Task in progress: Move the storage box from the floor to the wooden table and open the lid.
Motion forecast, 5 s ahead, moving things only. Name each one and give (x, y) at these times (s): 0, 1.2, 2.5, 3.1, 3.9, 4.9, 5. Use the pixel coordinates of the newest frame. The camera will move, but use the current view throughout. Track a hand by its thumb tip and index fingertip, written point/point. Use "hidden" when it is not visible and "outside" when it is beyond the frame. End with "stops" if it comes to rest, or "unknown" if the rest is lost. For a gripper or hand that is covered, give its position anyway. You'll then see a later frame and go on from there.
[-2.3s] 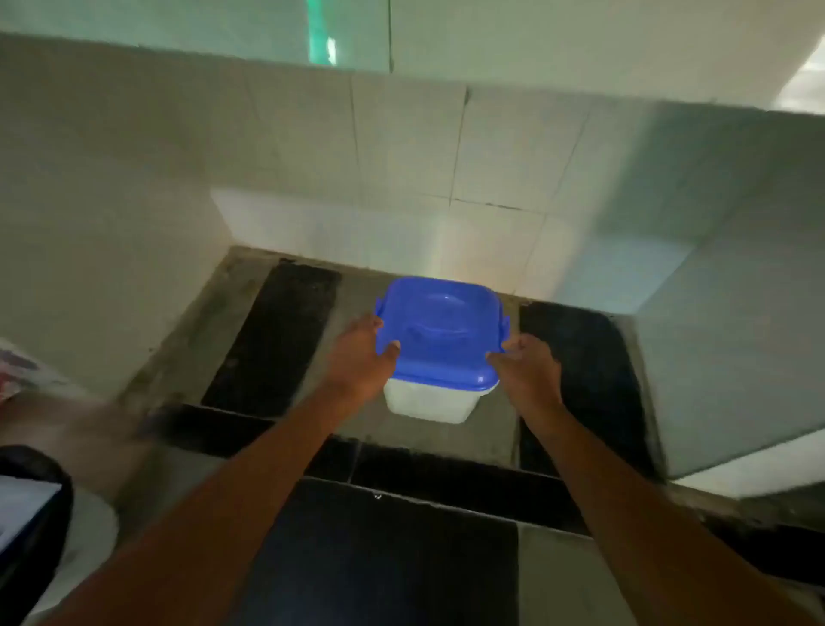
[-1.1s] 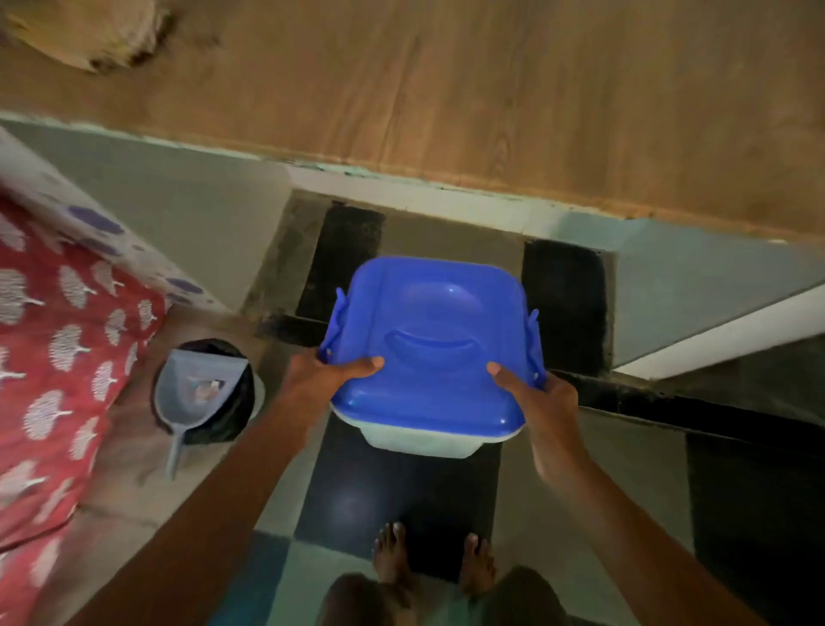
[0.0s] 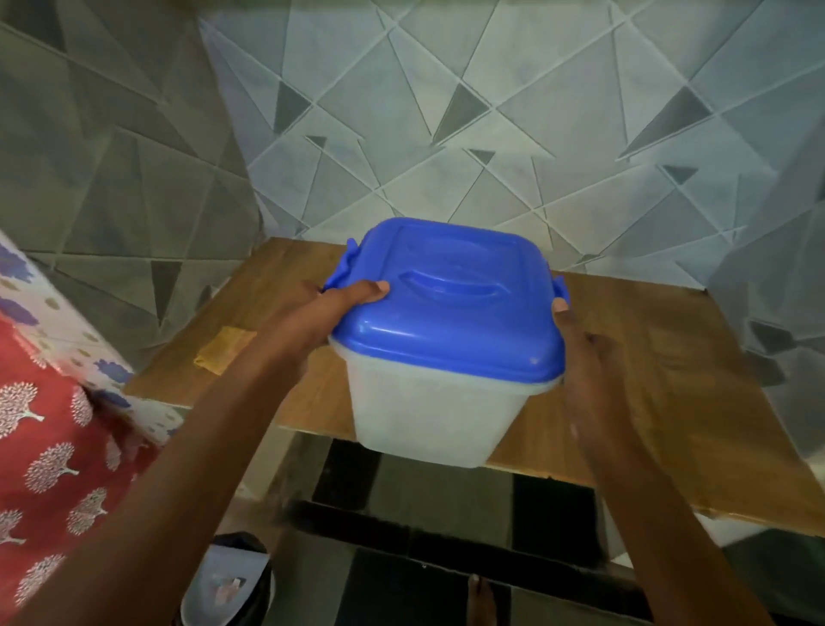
translucent white storage box: (432, 407) (487, 231) (486, 224) stops
blue plastic lid: (451, 294) (493, 201) (492, 205) (487, 207) (500, 156) (629, 294) (630, 299)
left hand: (387, 279)/(361, 286) (454, 211)/(418, 193) (440, 198)/(440, 204) (428, 218)/(431, 221) (429, 153)/(434, 149) (452, 237)/(441, 216) (452, 237)/(441, 217)
right hand: (561, 298)/(540, 339) (540, 221)/(539, 238) (572, 235)/(563, 238) (551, 219)/(539, 236) (572, 170)/(569, 171) (622, 333)/(623, 316) (618, 350)/(623, 329)

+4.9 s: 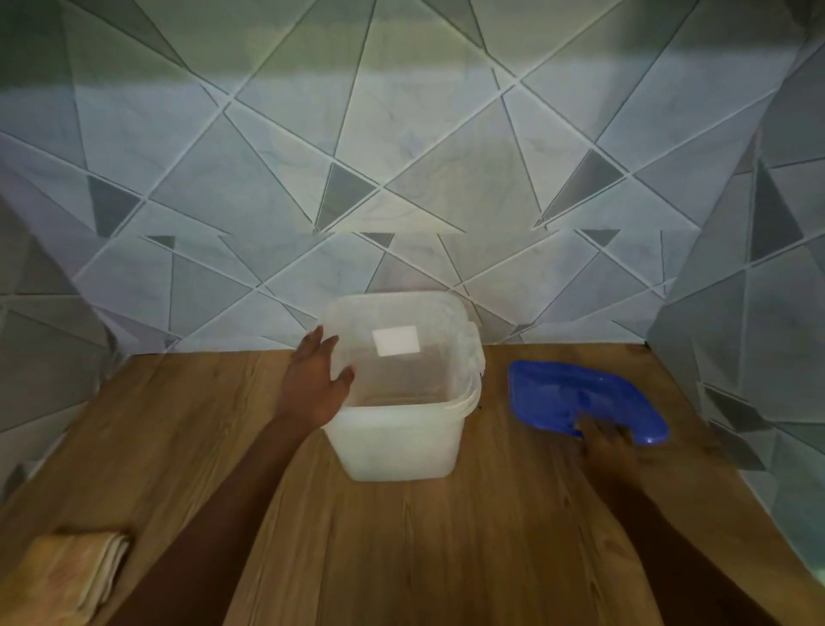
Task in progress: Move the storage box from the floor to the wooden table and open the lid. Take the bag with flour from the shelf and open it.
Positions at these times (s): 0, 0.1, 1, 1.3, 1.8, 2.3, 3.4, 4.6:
blue plastic lid: (583, 401) (583, 404) (528, 360) stops
left hand: (351, 366)/(334, 336) (351, 366)/(334, 337) (290, 276)/(287, 261) outside outside unknown
right hand: (583, 446)/(578, 419) (582, 465)/(581, 432) (415, 291)/(415, 276) (164, 136)/(153, 120) outside outside outside outside

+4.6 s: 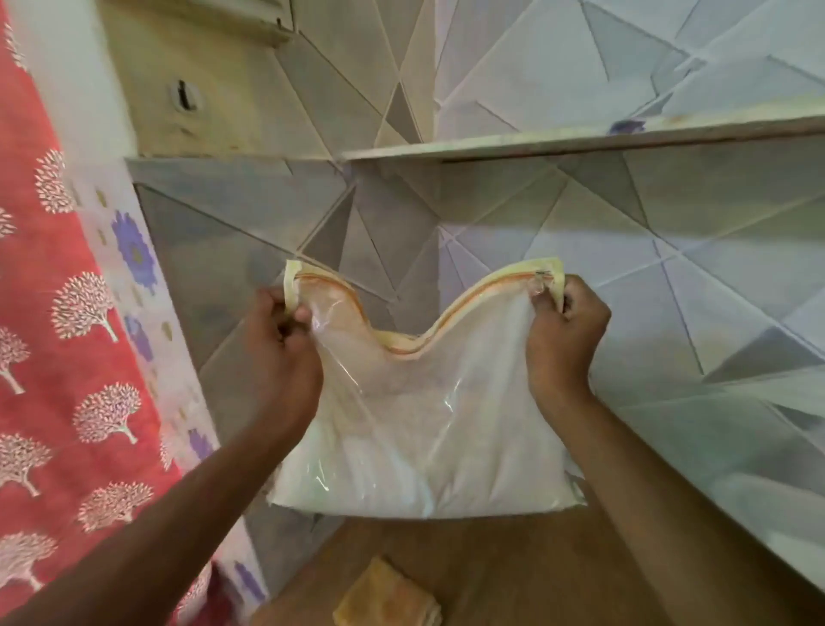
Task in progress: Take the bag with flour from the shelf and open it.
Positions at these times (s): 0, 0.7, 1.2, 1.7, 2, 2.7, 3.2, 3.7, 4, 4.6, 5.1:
clear zip bag of flour: (423, 413) (547, 512) (561, 545) (568, 554) (561, 567) (560, 556) (562, 556) (562, 552) (568, 547) (567, 567) (571, 551)
left hand: (295, 307)/(302, 302) (477, 485)/(481, 487) (498, 551)/(503, 546) (517, 545)/(507, 562) (542, 475)/(536, 490) (639, 436)/(625, 439) (626, 430)/(618, 431) (629, 424)/(625, 428) (628, 427)/(621, 427) (597, 483)/(585, 483) (565, 434)/(557, 446)
right hand: (536, 285)/(540, 308) (641, 410)/(637, 405) (625, 424)/(647, 425) (628, 432)/(635, 422) (634, 422)/(652, 421) (621, 456)/(630, 445) (631, 448)/(637, 439) (626, 429)/(629, 434) (627, 443)/(628, 447) (615, 491)/(617, 493) (565, 537)/(590, 555)

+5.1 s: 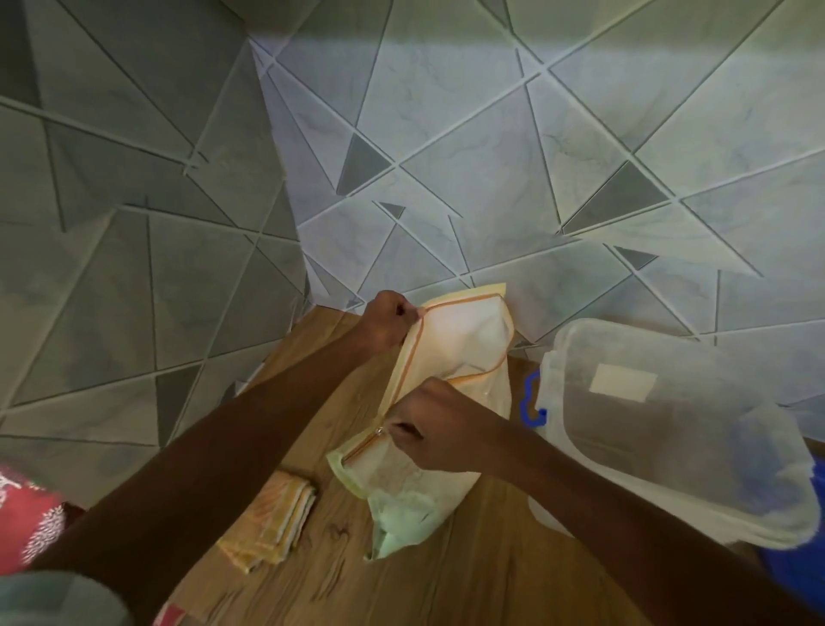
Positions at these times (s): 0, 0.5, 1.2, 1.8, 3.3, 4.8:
clear zip bag of flour: (425, 419) (426, 432) (427, 434) (431, 432) (421, 431) (347, 254)
left hand: (421, 308)/(413, 321) (388, 390)/(375, 397) (354, 394)/(350, 406) (369, 422)/(385, 414) (345, 428)/(352, 422) (177, 223)/(185, 224)
right hand: (402, 420)/(422, 434) (386, 435)/(410, 453) (460, 416)/(448, 401) (453, 411)/(450, 408) (410, 401)/(414, 408) (375, 120)/(383, 113)

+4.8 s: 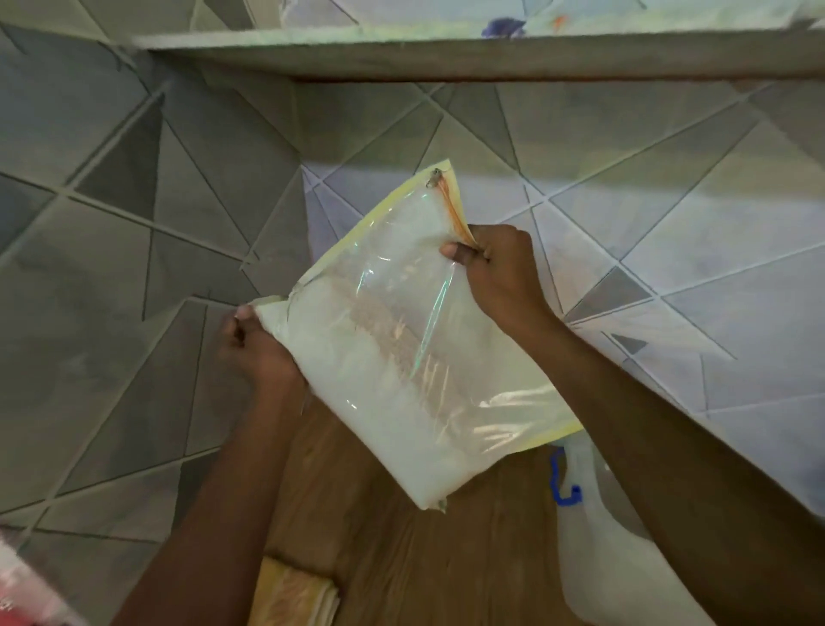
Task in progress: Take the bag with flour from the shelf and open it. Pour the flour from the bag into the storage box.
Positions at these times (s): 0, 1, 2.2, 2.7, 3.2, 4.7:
clear zip bag of flour: (406, 342) (546, 330) (594, 314) (598, 322) (599, 317) (642, 320)
left hand: (249, 314)/(260, 315) (369, 234)/(380, 234) (432, 192)/(444, 196) (464, 168)/(477, 169) (470, 175)/(483, 171) (535, 120)/(562, 133)
right hand: (445, 241)/(446, 235) (612, 227)/(653, 248) (685, 246)/(759, 265) (701, 263)/(738, 293) (710, 271)/(788, 291) (757, 304)/(788, 318)

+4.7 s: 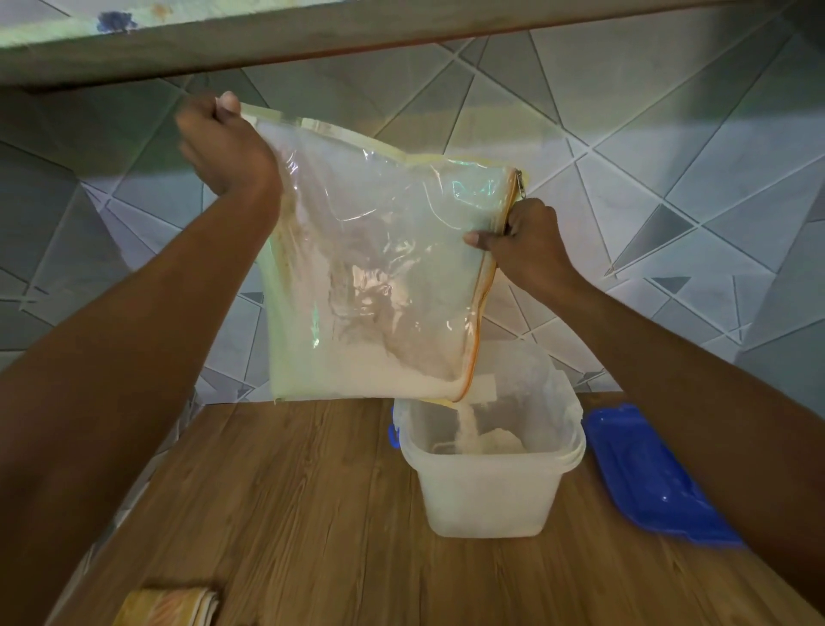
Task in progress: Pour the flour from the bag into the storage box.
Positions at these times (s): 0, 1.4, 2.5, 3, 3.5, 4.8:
clear zip bag of flour: (376, 271) (394, 263) (394, 261) (395, 267) (393, 260) (399, 256)
left hand: (214, 105)/(231, 115) (237, 89)/(259, 97) (241, 82)/(262, 95) (241, 95)/(264, 109) (251, 73)/(272, 94) (268, 66)/(274, 102)
right hand: (462, 237)/(498, 242) (494, 231)/(512, 227) (497, 226)/(515, 226) (500, 235)/(519, 232) (498, 238)/(518, 239) (499, 246)/(525, 254)

